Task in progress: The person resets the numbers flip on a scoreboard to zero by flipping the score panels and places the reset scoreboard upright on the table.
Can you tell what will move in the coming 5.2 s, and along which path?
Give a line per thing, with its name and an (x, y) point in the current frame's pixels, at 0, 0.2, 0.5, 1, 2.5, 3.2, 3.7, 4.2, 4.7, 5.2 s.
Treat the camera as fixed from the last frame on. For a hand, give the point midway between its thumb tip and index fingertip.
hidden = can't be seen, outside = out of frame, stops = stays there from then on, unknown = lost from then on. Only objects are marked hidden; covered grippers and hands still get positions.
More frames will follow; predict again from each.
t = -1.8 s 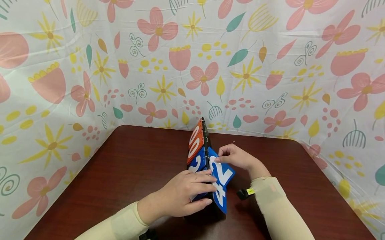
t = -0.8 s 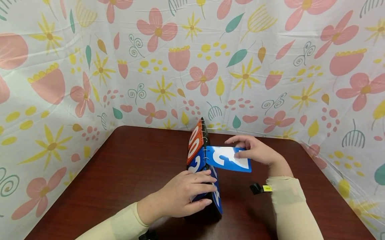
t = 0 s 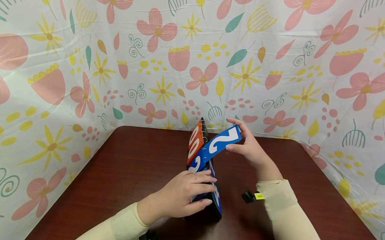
blue score card numbered 2 and 1: (221, 142) (220, 140) (218, 139) (214, 138) (187, 157) (197, 165) stops
blue score card numbered 1 and 0: hidden hidden hidden hidden hidden hidden hidden hidden (211, 163) (220, 168)
right hand: (233, 132) (230, 129) (222, 131) (212, 143) (202, 155) (212, 152) (218, 166) (217, 165) (217, 158) (221, 160)

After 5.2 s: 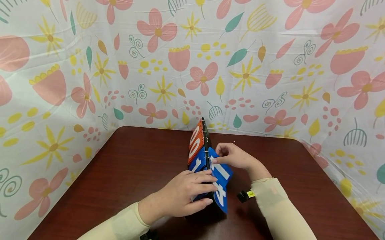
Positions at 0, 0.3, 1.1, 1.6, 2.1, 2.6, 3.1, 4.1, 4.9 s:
blue score card numbered 1 and 0: (220, 168) (221, 167) (224, 165) (228, 159) (226, 146) (215, 142) (190, 142) (198, 164) (198, 164)
right hand: (221, 160) (226, 161) (231, 159) (235, 149) (247, 132) (231, 131) (208, 154) (216, 158) (217, 163)

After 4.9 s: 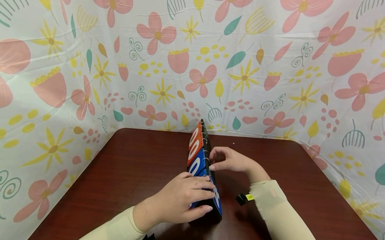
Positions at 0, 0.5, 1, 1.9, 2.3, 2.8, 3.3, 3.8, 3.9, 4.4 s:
blue score card numbered 4 and 3: (217, 195) (216, 195) (218, 194) (226, 192) (226, 192) (226, 190) (223, 190) (226, 191) (226, 190) (230, 183)
right hand: (216, 164) (218, 170) (220, 172) (224, 177) (224, 179) (222, 177) (220, 178) (225, 179) (226, 178) (225, 171)

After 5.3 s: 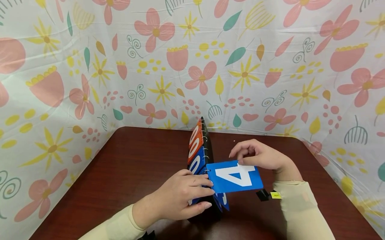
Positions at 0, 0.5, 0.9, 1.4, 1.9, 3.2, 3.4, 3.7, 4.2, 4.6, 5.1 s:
blue score card numbered 4 and 3: (234, 177) (233, 168) (228, 165) (221, 161) (216, 162) (185, 163) (182, 167) (179, 174) (181, 171) (185, 180) (183, 181)
left hand: (218, 200) (218, 199) (219, 201) (221, 212) (223, 214) (223, 216) stops
right hand: (241, 160) (247, 148) (244, 143) (238, 141) (226, 151) (201, 161) (200, 163) (197, 170) (196, 170) (202, 181) (201, 186)

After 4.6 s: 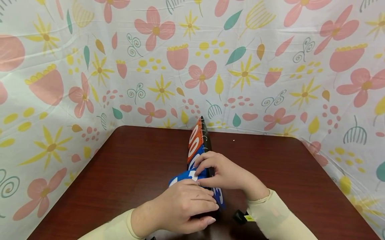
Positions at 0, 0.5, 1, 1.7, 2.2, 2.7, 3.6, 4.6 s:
blue score card numbered 4 and 3: (185, 179) (183, 180) (191, 189) (193, 194) stops
blue score card numbered 3 and 2: (219, 195) (219, 195) (219, 195) (218, 195) (219, 197) (223, 196) (227, 189) (233, 185)
left hand: (222, 215) (221, 217) (209, 184) (215, 193) (215, 194) (216, 194) (216, 194) (218, 198)
right hand: (202, 180) (201, 186) (203, 192) (221, 176) (223, 182) (224, 183) (226, 178) (236, 174)

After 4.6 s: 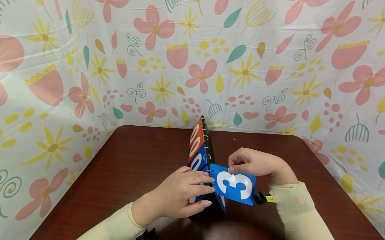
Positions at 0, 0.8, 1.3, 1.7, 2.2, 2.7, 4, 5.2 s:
blue score card numbered 3 and 2: (233, 185) (227, 186) (228, 185) (228, 185) (233, 180) (228, 176) (213, 159) (174, 171)
left hand: (219, 198) (218, 199) (218, 200) (218, 200) (217, 200) (217, 200) (203, 193) (204, 217)
right hand: (236, 174) (230, 177) (231, 174) (230, 174) (240, 162) (240, 160) (229, 148) (193, 169)

